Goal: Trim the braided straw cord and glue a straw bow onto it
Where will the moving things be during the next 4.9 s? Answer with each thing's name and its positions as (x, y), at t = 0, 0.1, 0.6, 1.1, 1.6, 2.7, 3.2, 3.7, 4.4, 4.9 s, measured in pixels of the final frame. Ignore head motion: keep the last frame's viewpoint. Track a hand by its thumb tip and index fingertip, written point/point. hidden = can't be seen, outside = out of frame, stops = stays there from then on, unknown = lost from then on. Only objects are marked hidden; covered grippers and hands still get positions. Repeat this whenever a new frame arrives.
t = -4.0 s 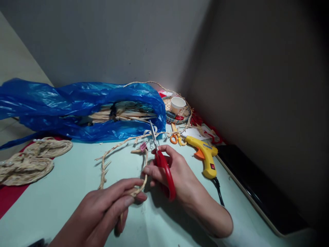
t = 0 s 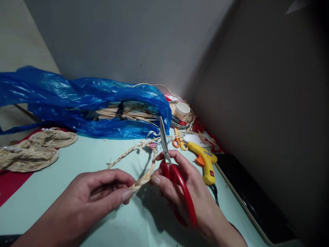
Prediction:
red-handled scissors: (170, 167) (173, 174) (161, 186) (168, 183) (166, 186) (161, 191) (177, 171) (166, 169) (166, 162) (177, 157)
braided straw cord: (145, 178) (140, 173) (135, 169) (134, 167) (137, 165) hidden hidden (146, 185) (148, 176) (153, 171)
right hand: (151, 181)/(160, 164) (161, 184)/(163, 173) (168, 197)/(157, 179) (177, 194)/(165, 178) (178, 191)/(164, 181) (173, 195)/(160, 182) (156, 183)/(162, 171) (144, 179)/(154, 165) (144, 174)/(158, 156) (159, 168)/(166, 152)

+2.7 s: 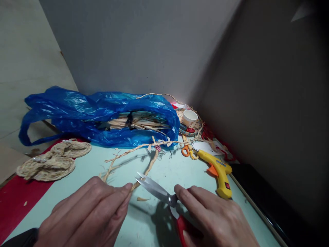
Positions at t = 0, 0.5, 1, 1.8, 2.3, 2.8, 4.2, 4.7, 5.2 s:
red-handled scissors: (174, 204) (191, 184) (178, 181) (178, 173) (190, 168) (171, 201) (174, 207) (194, 174) (203, 172)
braided straw cord: hidden hidden (158, 198) (160, 187) (166, 183) (154, 167) (150, 181) (168, 196) (173, 192)
right hand: (187, 210)/(172, 194) (169, 196)/(175, 184) (157, 192)/(165, 176) (157, 186)/(169, 167) (171, 180)/(177, 163) (176, 214)/(169, 189) (175, 217)/(174, 217) (175, 183)/(178, 171) (188, 176)/(186, 168)

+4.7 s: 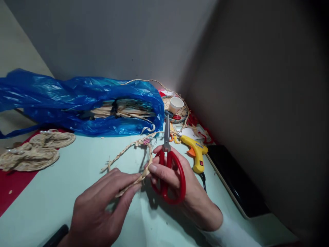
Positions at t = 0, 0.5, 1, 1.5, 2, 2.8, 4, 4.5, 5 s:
red-handled scissors: (168, 155) (176, 152) (168, 161) (175, 150) (149, 160) (141, 168) (142, 169) (166, 146) (152, 155)
braided straw cord: (144, 174) (149, 170) (145, 173) (140, 169) (117, 159) (117, 152) (126, 151) (129, 164) (130, 177)
left hand: (134, 183)/(141, 179) (134, 184)/(140, 177) (136, 183)/(143, 174) (130, 178)/(133, 181) (103, 169)/(106, 170) (98, 169)/(105, 163) (106, 176)/(105, 167) (109, 178)/(114, 172) (123, 181)/(126, 182)
right hand: (149, 163)/(155, 154) (160, 156)/(163, 151) (151, 164)/(157, 157) (151, 156)/(161, 147) (148, 163)/(142, 154) (147, 176)/(138, 157) (148, 167)/(141, 160) (151, 152)/(152, 141) (135, 172)/(142, 154)

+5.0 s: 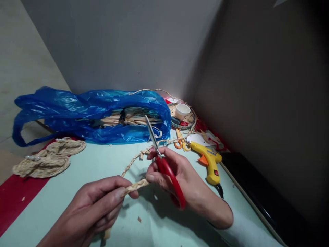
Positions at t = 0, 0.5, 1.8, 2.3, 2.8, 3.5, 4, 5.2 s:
red-handled scissors: (161, 161) (149, 183) (149, 181) (181, 147) (163, 165) (178, 141) (171, 147) (150, 181)
braided straw cord: (139, 185) (124, 157) (131, 157) (132, 165) (139, 178) (139, 160) (129, 167) (125, 194)
left hand: (131, 189)/(134, 191) (103, 174)/(112, 173) (118, 182)/(118, 200) (116, 183)/(114, 185) unknown
right hand: (144, 179)/(150, 160) (157, 189)/(146, 164) (161, 177)/(150, 164) (166, 150)/(165, 143) (151, 170)/(151, 154) (161, 151)/(168, 144) (154, 160)/(161, 153) (122, 208)/(140, 178)

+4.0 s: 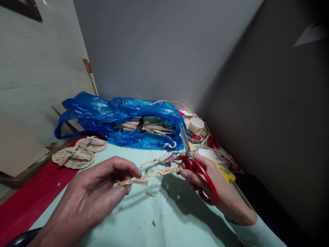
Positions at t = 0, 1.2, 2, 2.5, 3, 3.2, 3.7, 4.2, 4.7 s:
red-handled scissors: (191, 161) (174, 188) (170, 187) (171, 190) (167, 196) (167, 196) (167, 194) (189, 178) (176, 184)
braided straw cord: (157, 173) (153, 196) (138, 185) (141, 189) (151, 178) (151, 178) (154, 178) (159, 186) (154, 198)
left hand: (133, 181)/(134, 175) (143, 174)/(141, 174) (134, 168)/(134, 175) (142, 173)/(140, 179) (143, 181)/(145, 188) (144, 183)/(144, 188) (141, 177)/(140, 183) (142, 180)/(144, 189) (147, 189)/(140, 188)
right hand: (176, 170)/(179, 164) (155, 206)/(162, 184) (167, 206)/(166, 182) (172, 203)/(165, 177) (174, 209)/(162, 180) (174, 211)/(163, 180) (176, 203)/(165, 183) (174, 180)/(172, 168) (164, 198)/(160, 179)

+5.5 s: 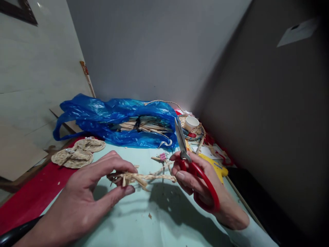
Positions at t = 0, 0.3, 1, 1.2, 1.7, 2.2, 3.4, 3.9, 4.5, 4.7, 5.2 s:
red-handled scissors: (186, 161) (169, 181) (166, 189) (164, 189) (160, 192) (161, 197) (166, 191) (173, 180) (173, 178) (174, 177) (171, 183)
braided straw cord: (152, 177) (145, 191) (146, 195) (149, 196) (146, 198) (146, 203) (147, 198) (152, 187) (148, 186) (147, 190) (151, 196)
left hand: (131, 181)/(136, 173) (130, 174)/(132, 181) (137, 180)/(141, 194) (140, 185)/(142, 199) (131, 188)/(140, 188) (136, 188)/(141, 194) (138, 185)/(139, 196) (141, 185)/(148, 186) (135, 172)/(138, 177) (138, 184)/(137, 186) (143, 193)/(146, 195)
right hand: (173, 170)/(171, 163) (158, 195)/(159, 182) (162, 210)/(162, 189) (160, 209)/(159, 188) (152, 218)/(153, 193) (164, 213)/(162, 211) (160, 202)/(165, 198) (154, 212)/(159, 182) (163, 192)/(168, 179) (162, 194)/(166, 181) (150, 215)/(161, 179)

